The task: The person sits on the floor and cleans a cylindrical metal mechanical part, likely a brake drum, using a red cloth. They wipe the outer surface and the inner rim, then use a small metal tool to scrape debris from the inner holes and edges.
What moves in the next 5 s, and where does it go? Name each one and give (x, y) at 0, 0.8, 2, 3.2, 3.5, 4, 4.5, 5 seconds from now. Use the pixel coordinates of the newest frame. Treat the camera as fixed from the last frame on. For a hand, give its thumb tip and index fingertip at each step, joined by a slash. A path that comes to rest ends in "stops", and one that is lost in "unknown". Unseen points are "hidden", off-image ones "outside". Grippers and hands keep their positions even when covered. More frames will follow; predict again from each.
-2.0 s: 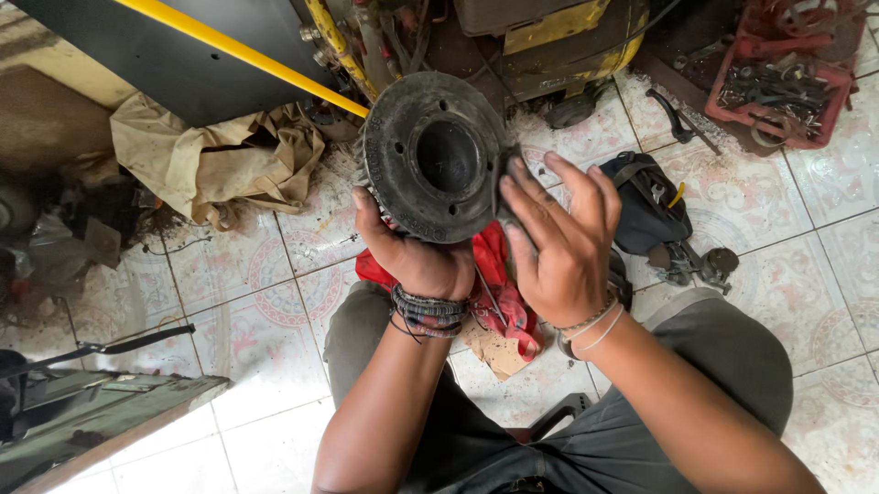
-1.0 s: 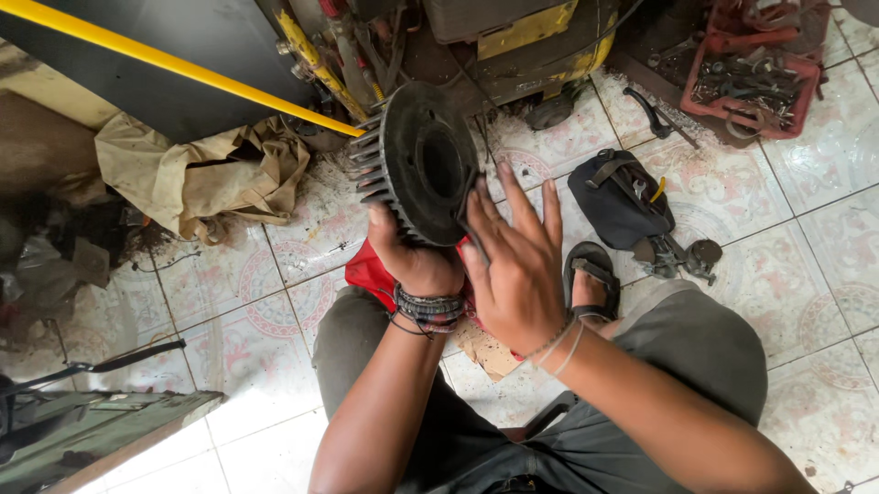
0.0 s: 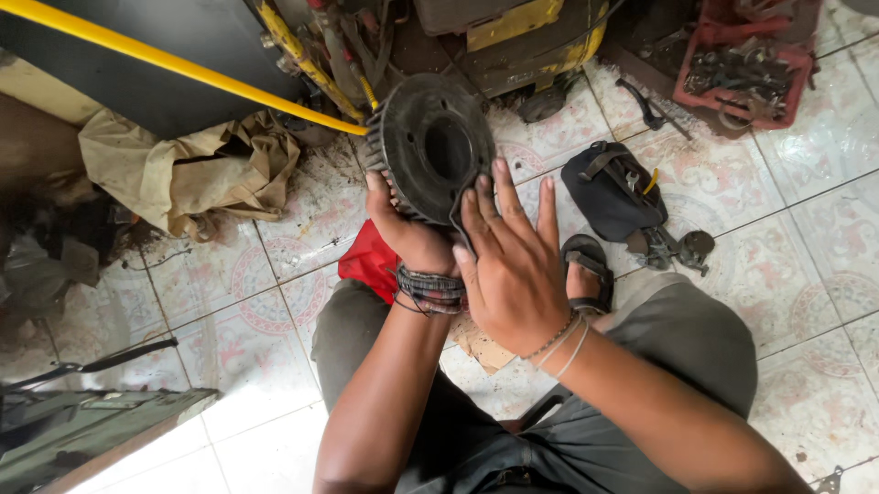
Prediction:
round finned metal cylinder head: (433, 148) (411, 149) (421, 161) (423, 186) (402, 175) (407, 158) (401, 153) (415, 157)
folded dark gray sandpaper: (463, 214) (451, 208) (462, 125) (474, 168) (469, 174) (466, 161) (433, 223) (467, 194)
left hand: (379, 179)/(408, 141) (334, 193)/(379, 137) (337, 184)/(378, 143) (340, 194)/(382, 178) (313, 192)/(361, 159) (329, 202)/(376, 141) (330, 200)/(363, 150) (360, 193)/(376, 158)
right hand: (455, 255)/(467, 203) (449, 259)/(445, 200) (468, 173)/(461, 106) (493, 216)/(470, 167) (478, 234)/(463, 183) (461, 219)/(464, 149) (432, 285)/(433, 222) (462, 220)/(472, 182)

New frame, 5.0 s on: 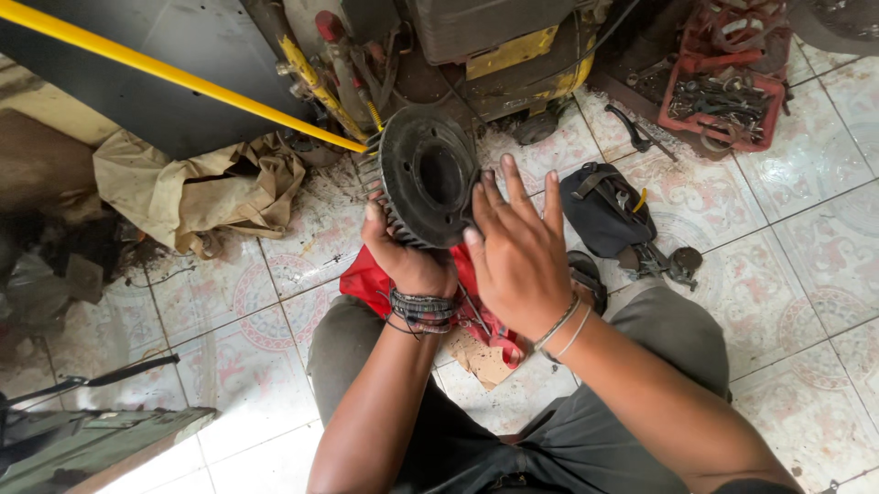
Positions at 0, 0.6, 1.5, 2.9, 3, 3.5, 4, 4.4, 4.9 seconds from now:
round finned metal cylinder head: (424, 177) (433, 177) (407, 176) (411, 180) (435, 197) (430, 197) (423, 199) (429, 204) (416, 199)
folded dark gray sandpaper: (472, 211) (478, 218) (441, 239) (461, 191) (472, 160) (472, 174) (477, 191) (467, 167) (479, 196)
left hand: (374, 210)/(389, 177) (391, 208)/(384, 172) (344, 205)/(369, 170) (331, 203)/(378, 161) (359, 209)/(408, 176) (351, 205)/(395, 172) (343, 208)/(392, 177) (347, 214)/(394, 187) (335, 210)/(385, 178)
right hand: (468, 235)/(477, 200) (466, 238)/(477, 213) (444, 284)/(435, 224) (468, 238)/(456, 179) (483, 209)/(479, 151) (477, 224)/(476, 172) (492, 239)/(470, 189) (492, 219)/(465, 162) (504, 247)/(472, 194)

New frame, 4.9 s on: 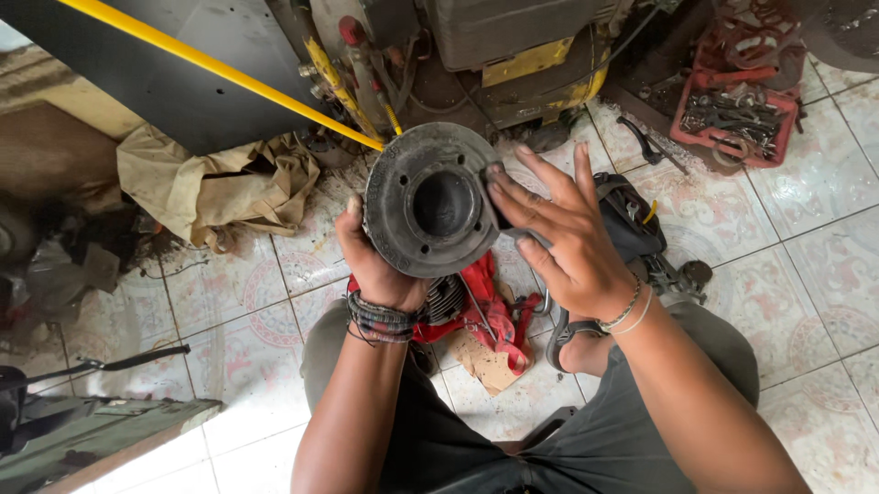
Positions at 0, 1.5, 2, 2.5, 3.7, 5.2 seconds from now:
round finned metal cylinder head: (434, 200) (445, 185) (444, 183) (427, 183) (447, 199) (504, 220)
folded dark gray sandpaper: (497, 199) (511, 185) (499, 170) (476, 215) (506, 168) (597, 117)
left hand: (356, 208)/(405, 179) (380, 203)/(412, 172) (378, 205)/(409, 172) (366, 216)/(397, 175) (371, 209)/(409, 183) (423, 194)/(472, 181)
right hand: (520, 249)/(490, 196) (500, 244)/(497, 196) (499, 220)/(494, 171) (471, 262)/(470, 208) (509, 218)/(495, 169) (641, 137)/(566, 118)

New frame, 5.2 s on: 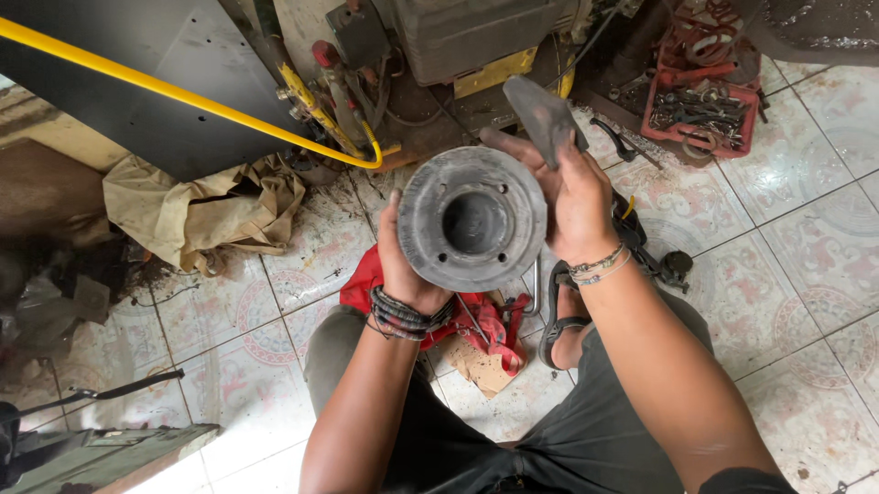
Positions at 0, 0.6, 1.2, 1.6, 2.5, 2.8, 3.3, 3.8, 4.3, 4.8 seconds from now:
round finned metal cylinder head: (472, 220) (478, 210) (504, 188) (465, 209) (437, 204) (428, 196) (421, 190) (412, 188) (428, 195) (415, 195)
folded dark gray sandpaper: (544, 118) (534, 143) (587, 152) (546, 166) (483, 179) (476, 179) (473, 185) (470, 187) (469, 150) (471, 181)
left hand: (397, 201)/(444, 186) (381, 201)/(427, 181) (428, 177)/(475, 155) (376, 203)/(429, 174) (367, 207)/(399, 180) (360, 203)/(391, 176) (353, 198)/(386, 169) (340, 189)/(374, 160) (354, 192)/(390, 167) (343, 192)/(378, 169)
right hand: (584, 134)/(518, 121) (554, 160)/(521, 148) (596, 188)/(576, 187) (559, 200)/(541, 235) (486, 220)/(481, 187) (476, 224)/(471, 187) (463, 232)/(461, 201) (468, 228)/(454, 187) (482, 192)/(462, 151) (474, 235)/(456, 197)

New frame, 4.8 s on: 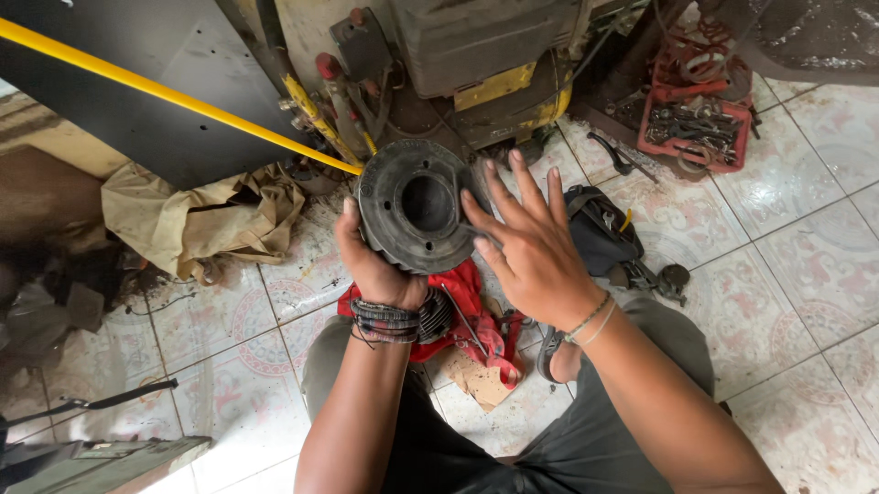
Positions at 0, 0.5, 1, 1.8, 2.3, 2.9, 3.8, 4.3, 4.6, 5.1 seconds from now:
round finned metal cylinder head: (419, 206) (423, 210) (430, 216) (431, 234) (437, 244) (447, 247) (464, 242) (460, 243) (454, 242) (464, 245)
folded dark gray sandpaper: (475, 193) (472, 178) (470, 181) (477, 219) (477, 224) (512, 194) (516, 211) (519, 220) (517, 225) (516, 206)
left hand: (348, 203)/(382, 180) (353, 209)/(385, 187) (357, 205)/(393, 188) (360, 222)/(392, 208) (372, 237)/(410, 222) (367, 231)/(407, 213) (394, 229)/(430, 217) (390, 237)/(424, 223) (384, 235)/(420, 217) (394, 232)/(432, 221)
right hand: (478, 246)/(460, 208) (481, 222)/(457, 181) (487, 223)/(460, 182) (500, 255)/(471, 217) (497, 252)/(465, 215) (537, 228)/(516, 187) (505, 215)/(515, 214) (507, 224)/(519, 234) (506, 231)/(518, 238) (503, 215)/(521, 216)

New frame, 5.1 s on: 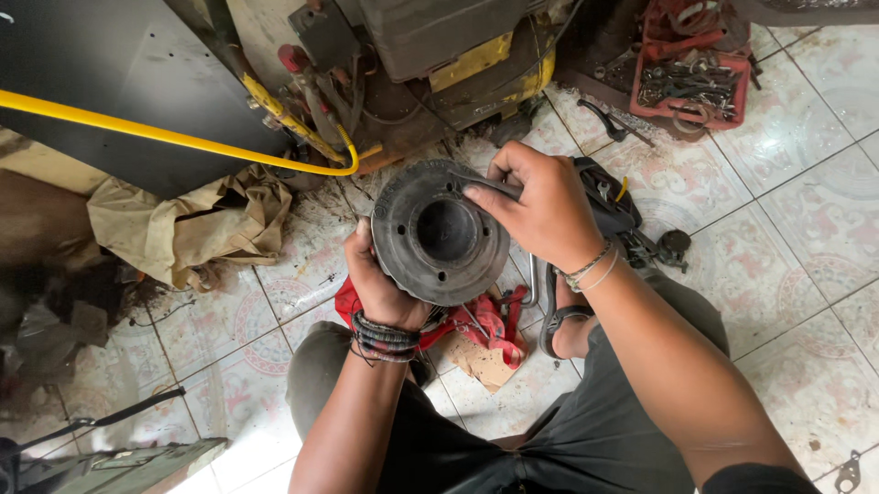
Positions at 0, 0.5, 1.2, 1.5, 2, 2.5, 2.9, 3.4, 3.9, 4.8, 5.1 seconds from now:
round finned metal cylinder head: (441, 232) (436, 234) (449, 240) (447, 238) (447, 224) (454, 223) (482, 223) (486, 206) (437, 229) (427, 235) (417, 242)
folded dark gray sandpaper: (489, 187) (500, 205) (510, 211) (516, 215) (506, 187) (515, 143) (545, 158) (569, 158) (555, 223) (510, 226) (509, 216)
left hand: (366, 225)/(405, 210) (359, 225)/(401, 212) (374, 227)/(415, 217) (375, 228)/(412, 216) (376, 234)/(407, 207) (376, 221)/(417, 195) (398, 191)/(460, 180) (427, 245)/(447, 217) (357, 244)/(407, 210) (371, 231)/(415, 230) (357, 242)/(401, 237)
right hand: (477, 197)/(495, 197) (488, 215)/(505, 218) (496, 222)/(512, 225) (502, 227)/(515, 230) (489, 186)/(507, 200) (519, 134)/(521, 149) (554, 148)/(530, 174) (584, 147)/(560, 155) (565, 212)/(562, 217) (516, 244)/(505, 206) (510, 230)/(524, 228)

